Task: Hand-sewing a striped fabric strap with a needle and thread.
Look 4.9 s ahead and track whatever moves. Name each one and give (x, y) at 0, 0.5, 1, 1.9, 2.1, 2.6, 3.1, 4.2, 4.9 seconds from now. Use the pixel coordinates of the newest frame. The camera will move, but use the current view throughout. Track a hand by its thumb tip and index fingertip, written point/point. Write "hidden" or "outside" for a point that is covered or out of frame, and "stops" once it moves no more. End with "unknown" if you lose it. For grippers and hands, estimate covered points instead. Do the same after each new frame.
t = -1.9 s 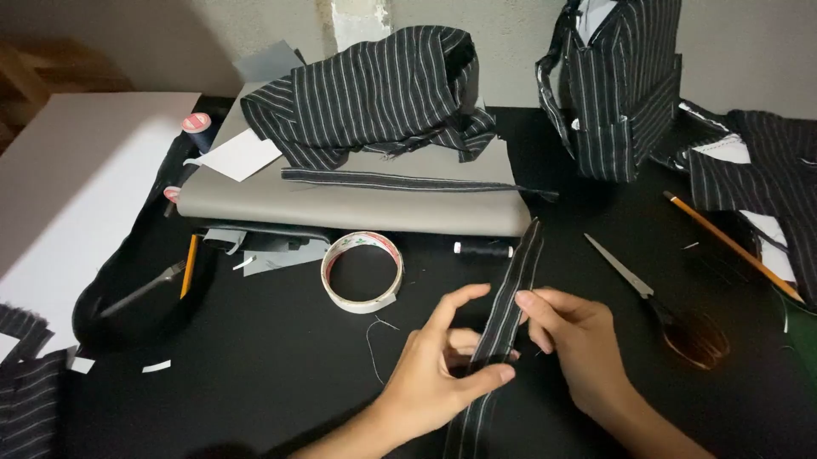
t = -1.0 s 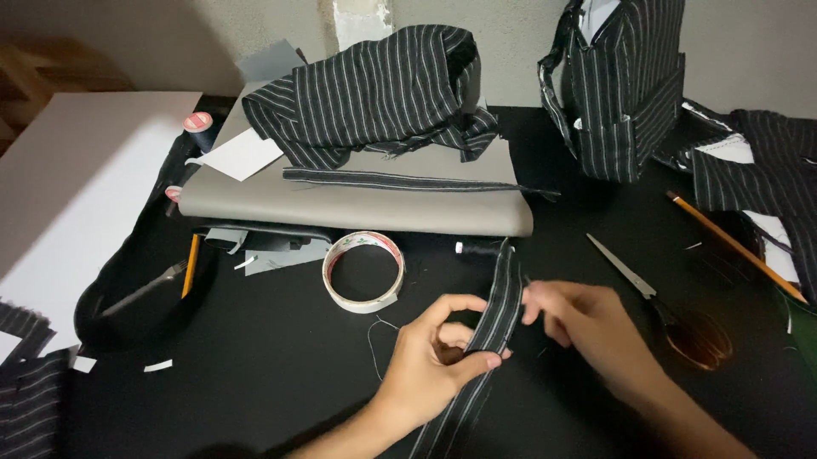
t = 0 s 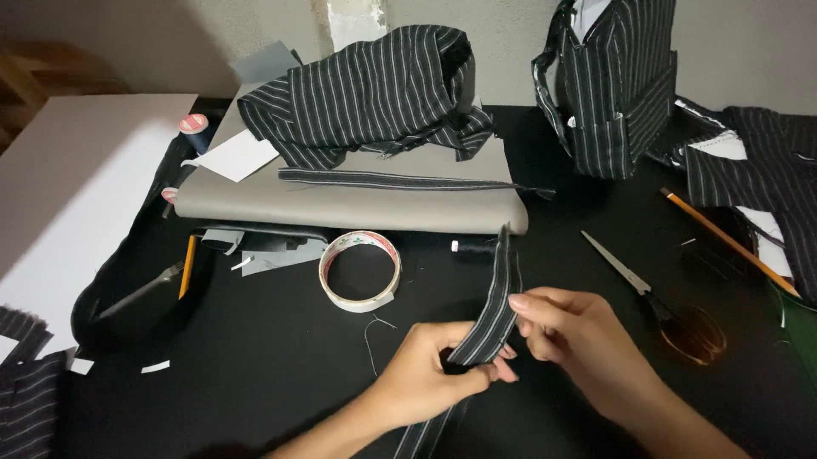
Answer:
left hand: (494, 368)/(509, 365) (492, 352)/(503, 320) (495, 362)/(486, 301) (500, 376)/(511, 341) (498, 373)/(510, 334) (490, 364)/(497, 316) (488, 368)/(497, 312) (497, 381)/(505, 323) (497, 384)/(509, 326)
right hand: (516, 298)/(527, 335) (521, 294)/(538, 330) (521, 294)/(525, 320) (515, 296)/(525, 326) (517, 288)/(518, 324) (633, 239)/(604, 229) (489, 356)/(478, 367) (488, 369)/(488, 377) (484, 367)/(493, 383)

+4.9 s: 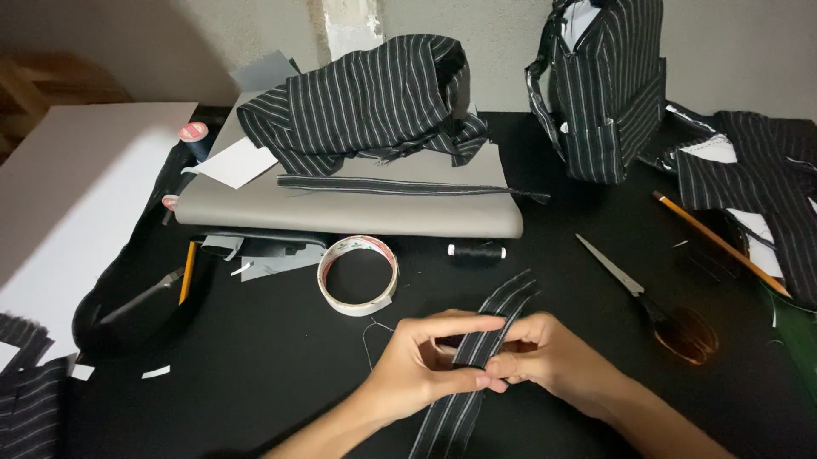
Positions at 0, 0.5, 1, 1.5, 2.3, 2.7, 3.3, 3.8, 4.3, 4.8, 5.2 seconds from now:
left hand: (494, 382)/(505, 325) (491, 384)/(499, 323) (490, 376)/(502, 326) (488, 363)/(501, 329) (488, 365)/(501, 328) (488, 369)/(507, 334) (490, 370)/(501, 328) (489, 371)/(498, 323) (486, 372)/(499, 323) stops
right hand: (481, 366)/(490, 381) (482, 369)/(485, 372) (598, 285)/(568, 293) (611, 266)/(592, 261) (587, 294)/(556, 292) (533, 332)/(535, 349) (527, 339)/(517, 342) (522, 346)/(499, 339) (481, 367)/(478, 372) (488, 351)/(491, 360) (481, 354)/(489, 369)

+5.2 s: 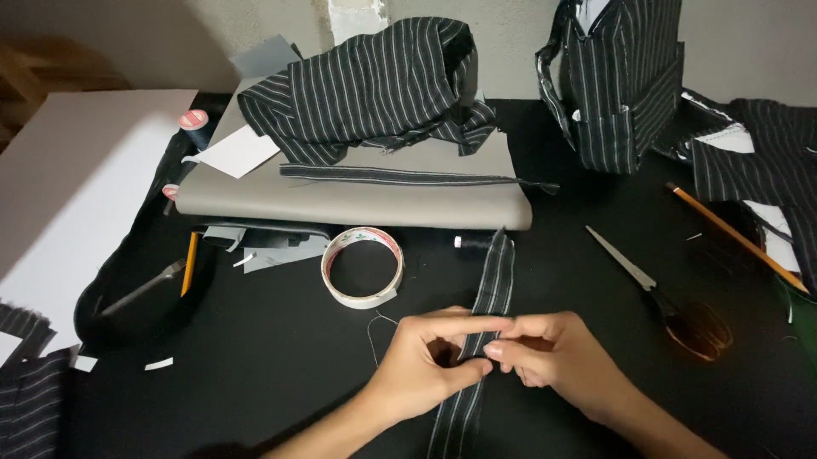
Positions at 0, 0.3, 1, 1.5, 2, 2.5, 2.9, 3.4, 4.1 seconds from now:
sewing needle with thread: hidden hidden (545, 261) hidden hidden hidden hidden hidden (486, 336)
left hand: (489, 365)/(510, 322) (491, 365)/(506, 321) (492, 360)/(502, 309) (491, 362)/(498, 303) (494, 381)/(508, 320) (495, 361)/(501, 303) (491, 357)/(501, 306) stops
right hand: (489, 350)/(496, 365) (490, 347)/(492, 365) (548, 289)/(526, 293) (489, 335)/(498, 359) (493, 360)/(508, 383) (515, 318)/(496, 325) (540, 316)/(511, 303) (486, 345)/(486, 363) (489, 340)/(486, 352)

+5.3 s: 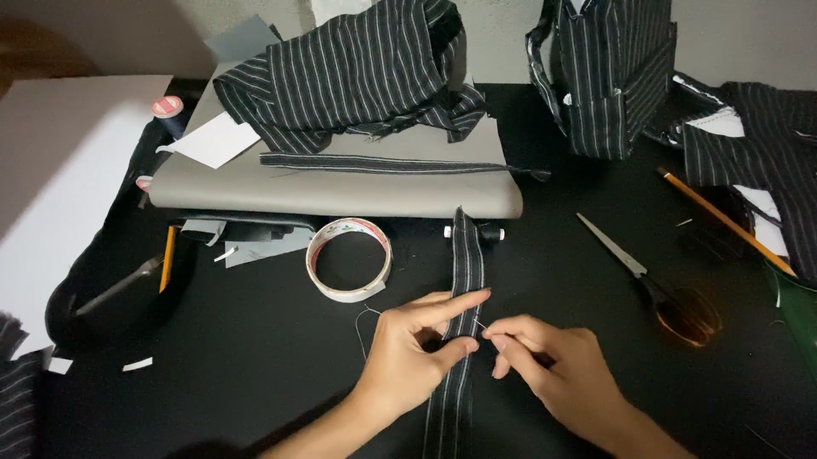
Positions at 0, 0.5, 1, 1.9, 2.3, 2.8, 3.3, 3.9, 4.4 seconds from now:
striped fabric strap: (461, 328) (461, 328) (462, 328) (460, 325) (461, 327) (463, 328) (468, 333) (472, 335) (486, 351)
left hand: (477, 344)/(487, 293) (476, 345)/(486, 294) (476, 345)/(488, 296) (471, 342)/(484, 289) (475, 342)/(487, 293) (472, 341)/(489, 294) (480, 346)/(494, 300) (490, 349)/(499, 300) (503, 364)/(510, 327)
right hand: (498, 345)/(483, 337) (502, 344)/(486, 338) (498, 340)/(485, 337) (496, 332)/(484, 350) (493, 333)/(483, 350) (492, 331)/(481, 346) (487, 324)/(490, 351) (493, 338)/(489, 344) (507, 331)/(513, 344)

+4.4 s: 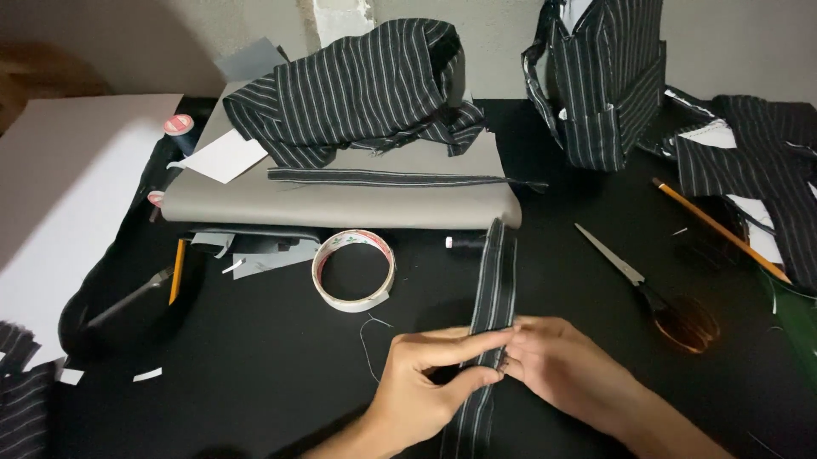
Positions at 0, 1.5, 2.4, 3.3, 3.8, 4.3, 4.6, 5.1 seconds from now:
striped fabric strap: (484, 358) (477, 345) (468, 333) (468, 343) (465, 337) (467, 337) stops
left hand: (500, 371)/(506, 334) (499, 364)/(501, 310) (491, 354)/(488, 292) (488, 359)/(496, 307) (481, 355)/(488, 303) (484, 357)/(489, 304) stops
right hand: (504, 339)/(510, 352) (596, 250)/(589, 251) (517, 329)/(506, 334) (488, 346)/(478, 341) (495, 339)/(485, 341) (508, 328)/(499, 335) (501, 329)/(502, 344) (499, 343)/(501, 358)

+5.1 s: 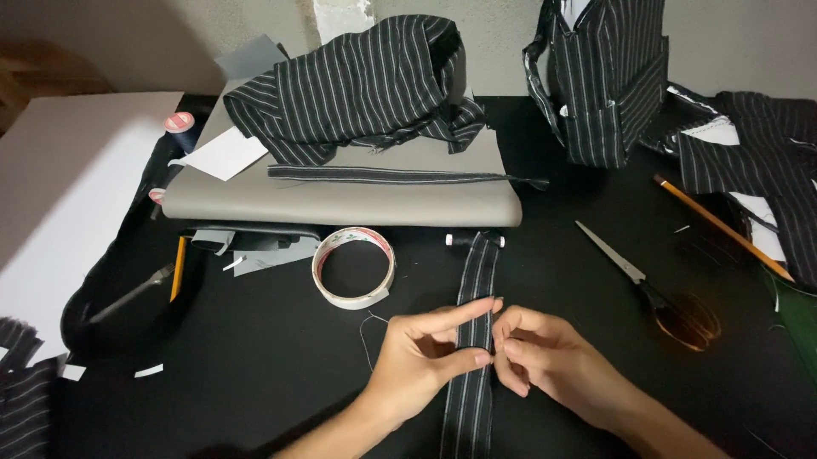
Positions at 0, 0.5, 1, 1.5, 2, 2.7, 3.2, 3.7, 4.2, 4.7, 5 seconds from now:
right hand: (501, 340)/(502, 355) (504, 343)/(502, 355) (506, 336)/(500, 347) (498, 339)/(489, 339) (500, 335)/(493, 329) (497, 335)/(489, 330) (493, 340)/(486, 337) (487, 344)/(482, 341) (491, 341)/(485, 332) (491, 338)/(488, 325) (486, 339)/(481, 337)

